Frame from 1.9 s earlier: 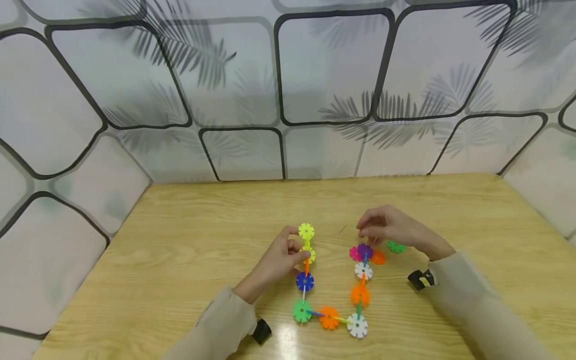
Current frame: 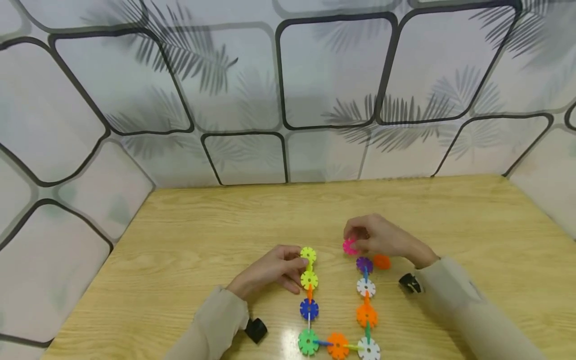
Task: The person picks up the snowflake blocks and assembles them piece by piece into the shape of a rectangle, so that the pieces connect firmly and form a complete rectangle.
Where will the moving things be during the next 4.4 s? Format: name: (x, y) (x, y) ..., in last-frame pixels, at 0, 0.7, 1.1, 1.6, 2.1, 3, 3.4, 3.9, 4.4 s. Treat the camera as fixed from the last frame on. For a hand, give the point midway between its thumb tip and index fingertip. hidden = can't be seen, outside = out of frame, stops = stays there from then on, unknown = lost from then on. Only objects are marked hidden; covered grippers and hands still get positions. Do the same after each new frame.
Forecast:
pink snowflake block: (350, 246) (309, 279) (309, 287) (309, 277) (314, 263) (310, 273) (314, 272) (312, 264) (312, 266)
orange snowflake block: (382, 262) (382, 262) (382, 262) (382, 262) (382, 262) (379, 263) (382, 262) (370, 247) (346, 250)
left hand: (307, 264) (306, 263) (306, 264) (310, 262) (307, 257) (304, 259) (306, 257) (310, 253) (311, 257)
right hand: (348, 246) (327, 261) (324, 265) (325, 261) (345, 240) (378, 264) (380, 263) (368, 243) (344, 244)

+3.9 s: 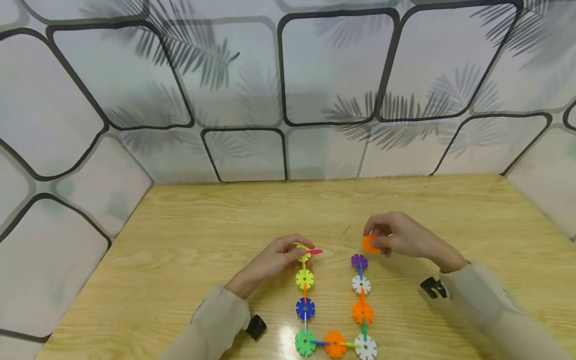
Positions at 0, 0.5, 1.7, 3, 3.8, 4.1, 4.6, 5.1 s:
multicolored snowflake block assembly: (305, 308) (304, 310) (300, 308) (296, 308) (295, 304) (296, 303) (296, 301) (300, 302)
orange snowflake block: (370, 243) (346, 246) (331, 253) (334, 255) (332, 253) (330, 249) stops
right hand: (367, 240) (344, 240) (331, 246) (329, 249) (328, 245) stops

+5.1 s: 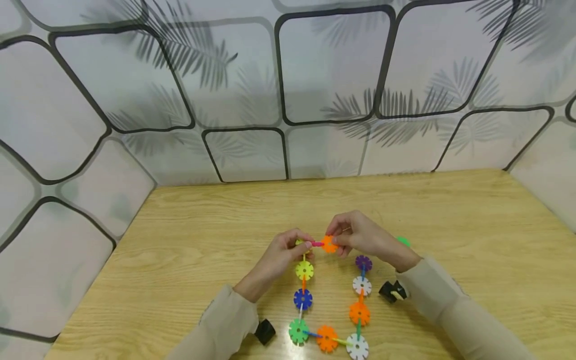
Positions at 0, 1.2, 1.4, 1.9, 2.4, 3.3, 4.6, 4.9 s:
multicolored snowflake block assembly: (303, 299) (301, 311) (301, 311) (301, 309) (299, 308) (300, 308) (302, 290) (301, 287)
pink snowflake block: (317, 244) (323, 257) (321, 256) (321, 254) (316, 254) (315, 249) (316, 235) (314, 232)
orange snowflake block: (330, 244) (331, 259) (329, 257) (329, 255) (327, 254) (324, 250) (327, 238) (324, 234)
green snowflake block: (404, 242) (404, 242) (402, 243) (401, 242) (396, 239) (361, 237) (338, 233) (336, 234)
left hand: (313, 243) (320, 254) (319, 254) (318, 248) (323, 251) (322, 248) (325, 234) (323, 230)
right hand: (330, 239) (400, 232) (401, 237) (398, 244) (393, 240) (360, 235) (338, 237) (339, 235)

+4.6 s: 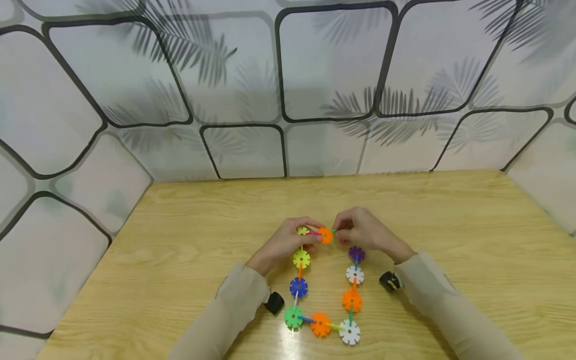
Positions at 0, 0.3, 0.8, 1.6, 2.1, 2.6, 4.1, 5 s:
right hand: (336, 235) (337, 233) (336, 235) (335, 235) (354, 232) (354, 245) (348, 237) (342, 236)

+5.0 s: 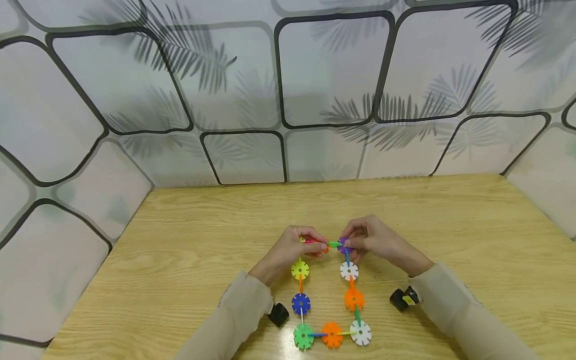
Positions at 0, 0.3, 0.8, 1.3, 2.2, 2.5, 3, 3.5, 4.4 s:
multicolored snowflake block assembly: (301, 304) (298, 305) (298, 300) (301, 303) (304, 290) (303, 291) (304, 289) (303, 280) (303, 275)
pink snowflake block: (312, 241) (310, 241) (312, 241) (315, 241) (319, 234) (319, 235) (321, 233) (323, 230) (323, 228)
orange snowflake block: (324, 246) (319, 245) (321, 242) (324, 244) (330, 235) (330, 235) (332, 235) stops
green snowflake block: (335, 244) (332, 244) (334, 242) (337, 243) (342, 235) (342, 236) (344, 235) stops
left hand: (327, 244) (326, 244) (323, 239) (321, 240) (308, 250) (304, 255) (302, 262) (302, 257) (302, 255)
right hand: (343, 242) (341, 242) (342, 239) (344, 239) (351, 233) (351, 234) (353, 234) stops

